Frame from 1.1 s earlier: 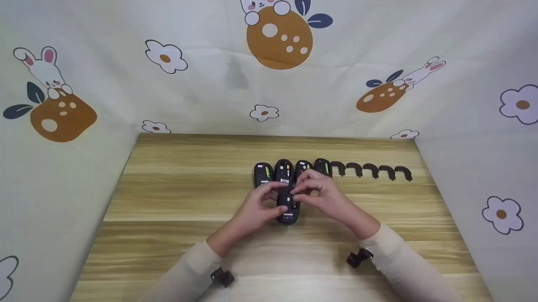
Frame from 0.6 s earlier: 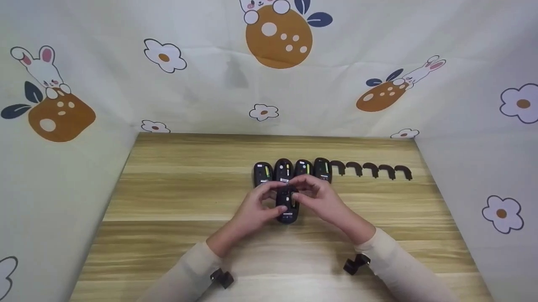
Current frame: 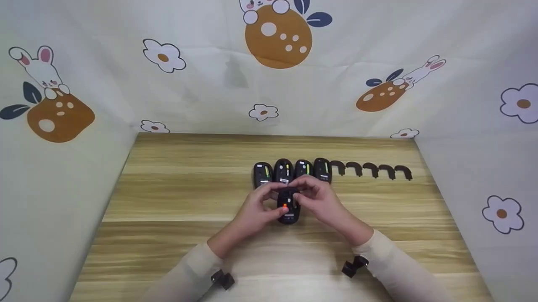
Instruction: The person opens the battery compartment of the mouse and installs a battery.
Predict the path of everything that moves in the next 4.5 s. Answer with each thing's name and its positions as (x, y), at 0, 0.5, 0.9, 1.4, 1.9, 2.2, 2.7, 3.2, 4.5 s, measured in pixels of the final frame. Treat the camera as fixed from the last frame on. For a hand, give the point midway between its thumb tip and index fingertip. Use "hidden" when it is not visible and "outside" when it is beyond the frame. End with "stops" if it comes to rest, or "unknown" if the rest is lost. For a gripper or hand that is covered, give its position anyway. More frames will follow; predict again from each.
black wireless mouse: (288, 206) (289, 206) (286, 204) (286, 200) (276, 195) (268, 191) (253, 181) (242, 175) (241, 179)
left hand: (284, 201) (284, 198) (282, 195) (281, 198) (270, 197) (262, 194) (247, 184) (236, 178) (236, 182)
right hand: (288, 194) (287, 193) (285, 203) (284, 202) (275, 197) (265, 194) (252, 183) (239, 179) (238, 184)

